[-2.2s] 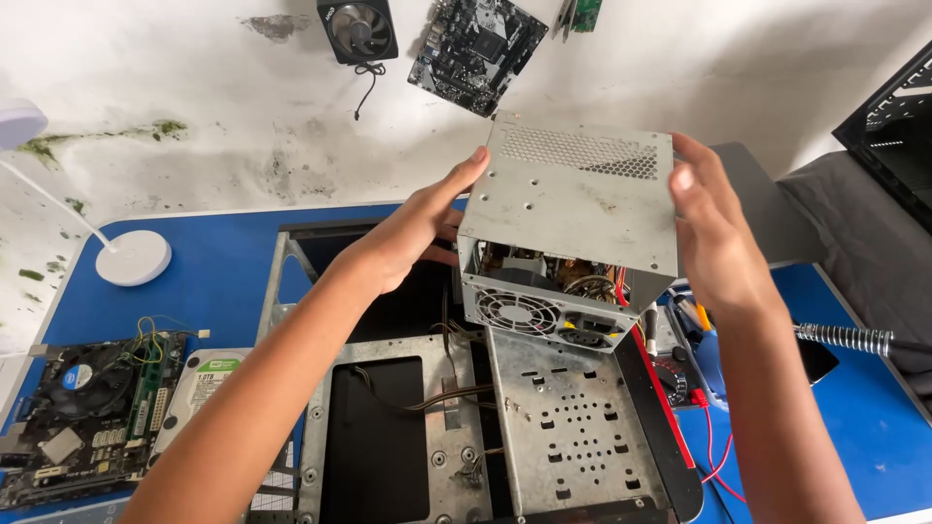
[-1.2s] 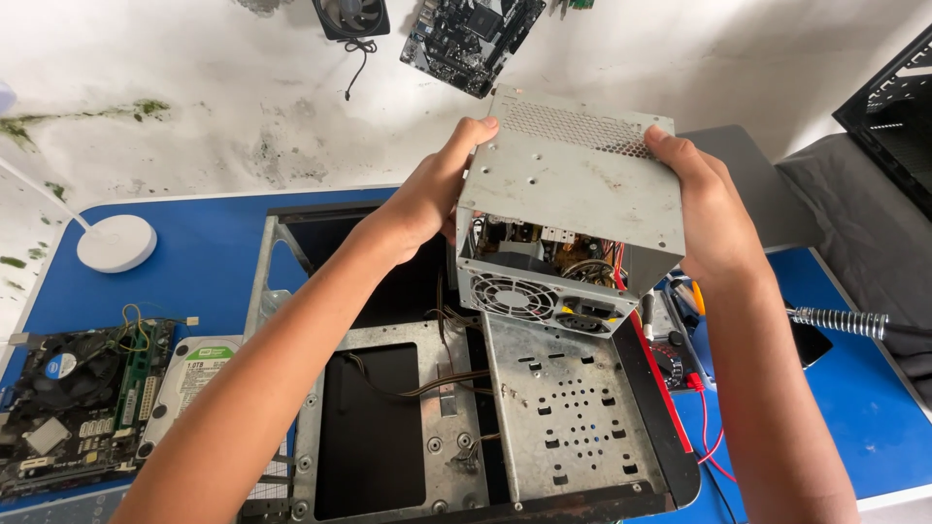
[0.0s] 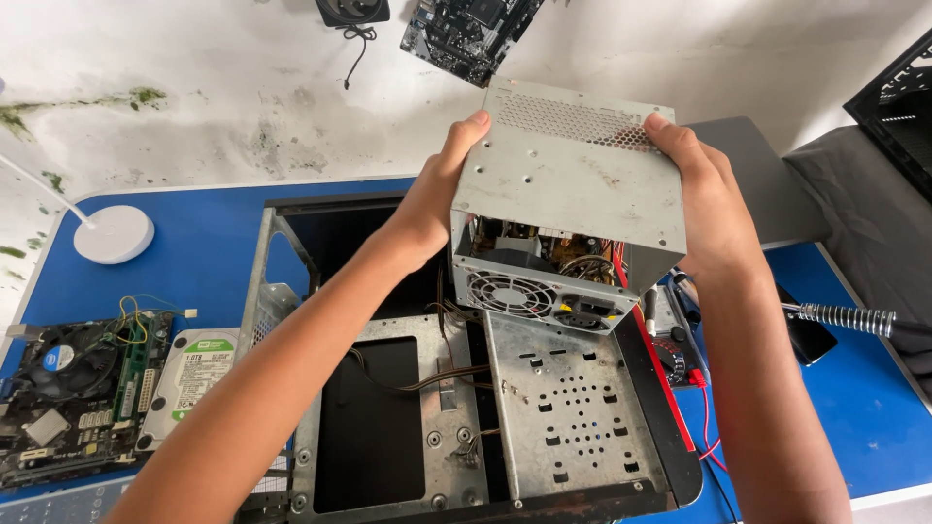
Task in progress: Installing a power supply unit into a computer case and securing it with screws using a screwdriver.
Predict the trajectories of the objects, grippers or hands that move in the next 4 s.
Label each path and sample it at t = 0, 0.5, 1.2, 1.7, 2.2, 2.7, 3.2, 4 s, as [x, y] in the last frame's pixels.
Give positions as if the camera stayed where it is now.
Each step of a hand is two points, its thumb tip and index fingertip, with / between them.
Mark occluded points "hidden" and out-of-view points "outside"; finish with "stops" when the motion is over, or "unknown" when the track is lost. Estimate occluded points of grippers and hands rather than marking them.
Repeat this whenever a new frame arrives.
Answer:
left hand: [490, 121]/[510, 184] [481, 129]/[513, 176] [456, 135]/[501, 186] [483, 170]/[495, 143] [479, 161]/[486, 145] [422, 112]/[443, 113] [481, 142]/[497, 110] [466, 122]/[486, 116]
right hand: [643, 113]/[610, 163] [648, 118]/[612, 162] [705, 191]/[653, 151] [627, 231]/[671, 133] [610, 223]/[671, 149] [610, 246]/[607, 232] [693, 157]/[615, 160] [696, 153]/[613, 160]

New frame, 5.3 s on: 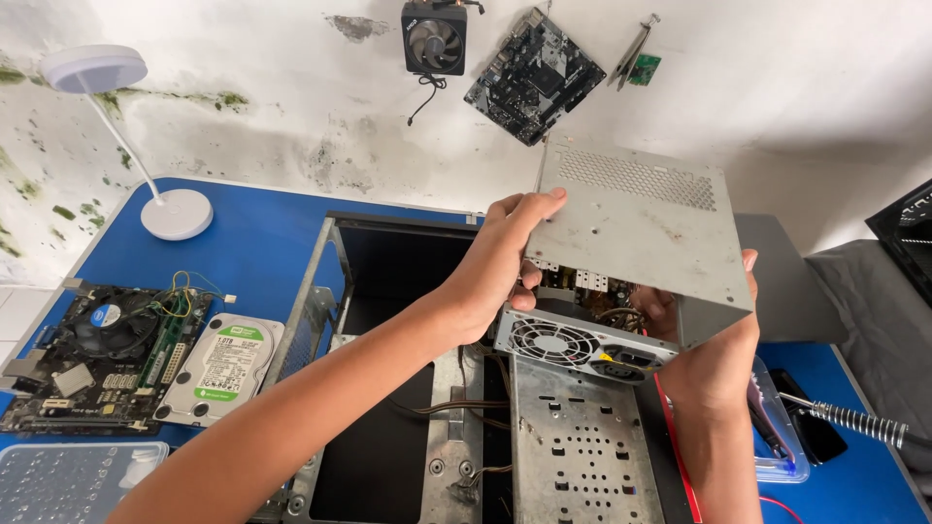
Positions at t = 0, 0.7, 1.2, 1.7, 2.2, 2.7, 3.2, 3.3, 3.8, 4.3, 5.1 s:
right hand: [753, 252]/[665, 240] [731, 272]/[678, 290] [739, 268]/[693, 289] [738, 265]/[674, 259] [741, 268]/[682, 257] [738, 267]/[677, 264] [726, 267]/[693, 280] [721, 269]/[697, 285] [736, 268]/[681, 275] [736, 265]/[678, 272] [735, 271]/[677, 267]

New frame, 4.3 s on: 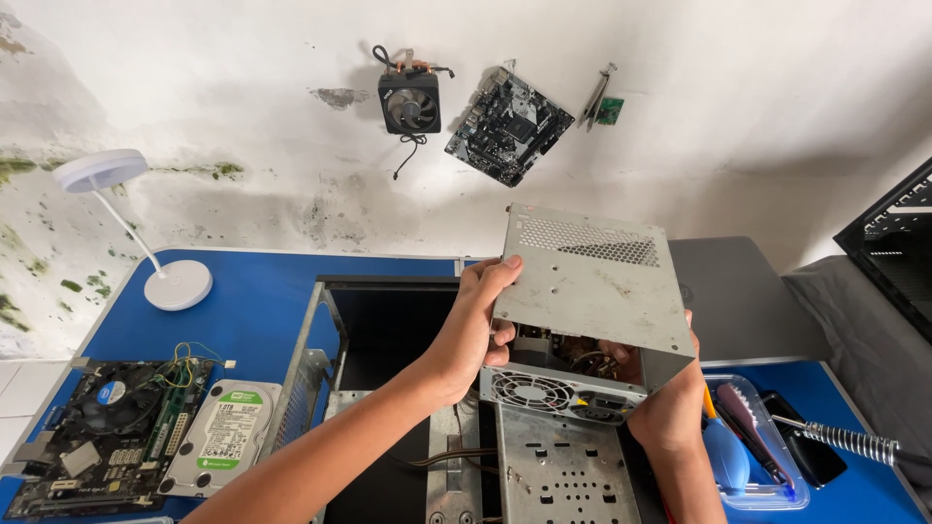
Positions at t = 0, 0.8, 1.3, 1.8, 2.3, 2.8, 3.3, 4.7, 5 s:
grey perforated power supply cover: [590, 279] [590, 278] [588, 279] [590, 280] [585, 279] [586, 283] [587, 280] [562, 241] [607, 219]
left hand: [515, 263]/[515, 275] [513, 264]/[517, 273] [514, 263]/[518, 277] [518, 263]/[515, 280] [508, 258]/[522, 284] [513, 255]/[516, 256] [515, 256]/[516, 254] [484, 242]/[486, 252] [473, 235]/[483, 244]
right hand: [681, 308]/[632, 317] [683, 312]/[634, 311] [682, 312]/[637, 310] [682, 313]/[641, 321] [688, 320]/[635, 298] [697, 322]/[644, 299] [700, 321]/[648, 298] [633, 323]/[627, 290] [679, 261]/[647, 275]

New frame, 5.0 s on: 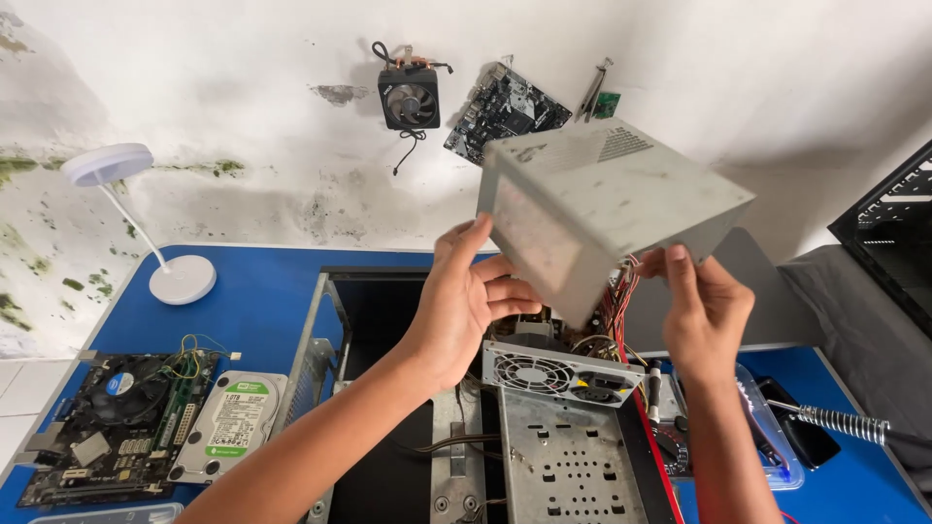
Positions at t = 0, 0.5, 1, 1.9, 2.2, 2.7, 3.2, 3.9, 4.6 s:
grey perforated power supply cover: [604, 204] [620, 216] [561, 210] [549, 227] [583, 224] [584, 240] [630, 245] [609, 215] [629, 231]
left hand: [476, 218]/[484, 230] [519, 252]/[520, 244] [446, 203]/[498, 251] [462, 215]/[507, 266] [474, 214]/[509, 258] [480, 220]/[500, 273] [485, 217]/[524, 269] [473, 210]/[526, 228] [565, 277]/[544, 217]
right hand: [673, 245]/[643, 260] [682, 258]/[660, 264] [626, 270]/[627, 261] [624, 260]/[651, 191] [632, 239]/[656, 181] [609, 303]/[653, 188] [634, 316]/[644, 211] [627, 296]/[708, 207] [601, 272]/[696, 176]

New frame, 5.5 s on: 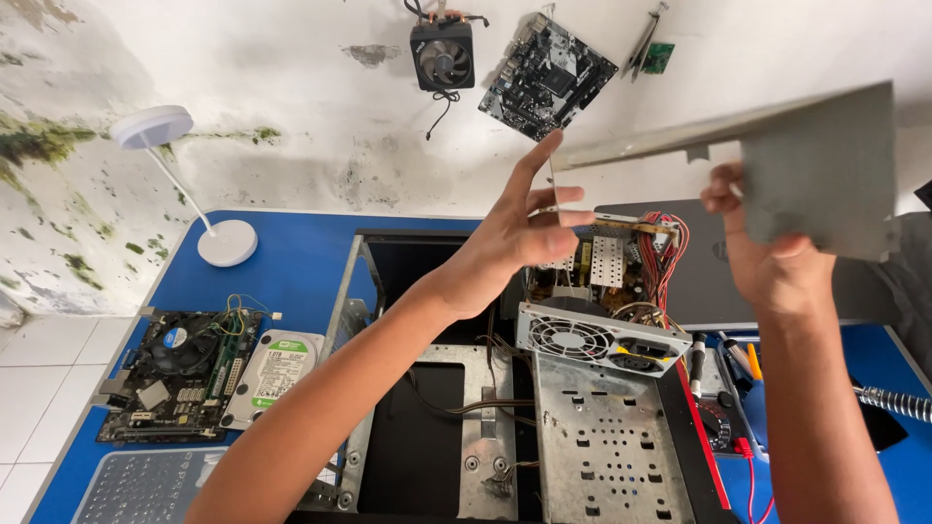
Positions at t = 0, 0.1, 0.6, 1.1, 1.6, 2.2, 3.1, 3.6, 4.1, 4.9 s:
grey perforated power supply cover: [750, 148] [720, 174] [670, 211] [645, 237] [628, 132] [657, 197] [645, 237] [638, 238] [637, 236] [637, 219]
left hand: [565, 240]/[560, 136] [572, 263]/[575, 159] [561, 272]/[576, 175] [540, 288]/[568, 193] [497, 219]/[514, 144] [546, 256]/[554, 175] [552, 308]/[567, 200] [540, 290]/[566, 191] [539, 288]/[568, 186] [535, 273]/[556, 154]
right hand: [796, 246]/[750, 158] [743, 255]/[746, 133] [742, 339]/[728, 171] [742, 320]/[715, 199] [664, 263]/[663, 244] [666, 289]/[664, 289] [730, 327]/[690, 253] [715, 328]/[694, 263] [706, 321]/[707, 250] [704, 316]/[715, 222]

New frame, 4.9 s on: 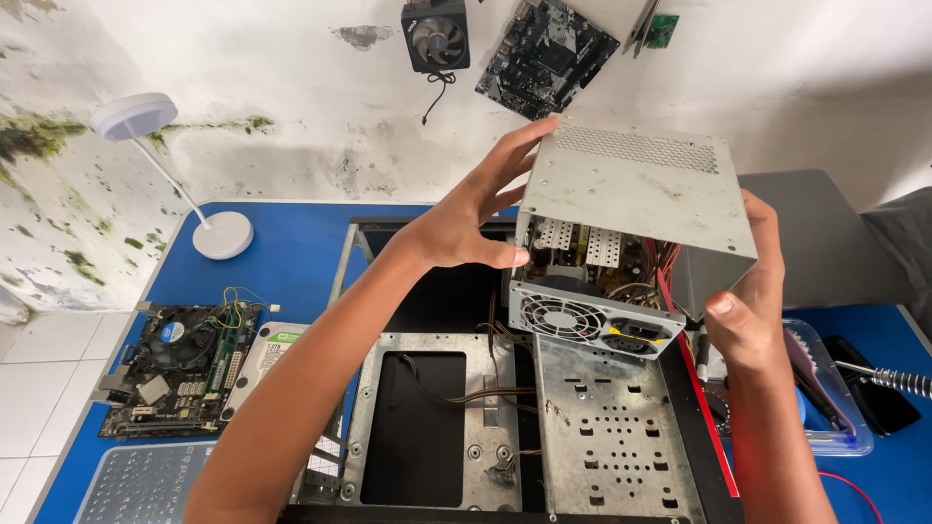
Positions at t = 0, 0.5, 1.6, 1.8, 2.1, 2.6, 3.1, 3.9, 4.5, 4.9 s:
grey perforated power supply cover: [638, 195] [625, 191] [623, 198] [623, 197] [624, 197] [628, 207] [629, 203] [634, 220] [637, 232] [637, 238]
left hand: [530, 254]/[550, 127] [528, 254]/[544, 133] [532, 264]/[546, 138] [539, 263]/[530, 138] [564, 272]/[536, 207] [547, 241]/[549, 243] [546, 240]/[546, 245] [547, 264]/[559, 224] [557, 225]/[562, 207] [553, 233]/[535, 227]
right hand: [709, 295]/[721, 196] [701, 290]/[713, 190] [699, 300]/[712, 194] [700, 301]/[714, 191] [702, 312]/[722, 178] [671, 335]/[735, 195] [666, 331]/[738, 198] [659, 347]/[735, 221] [647, 357]/[728, 237] [639, 364]/[725, 247]

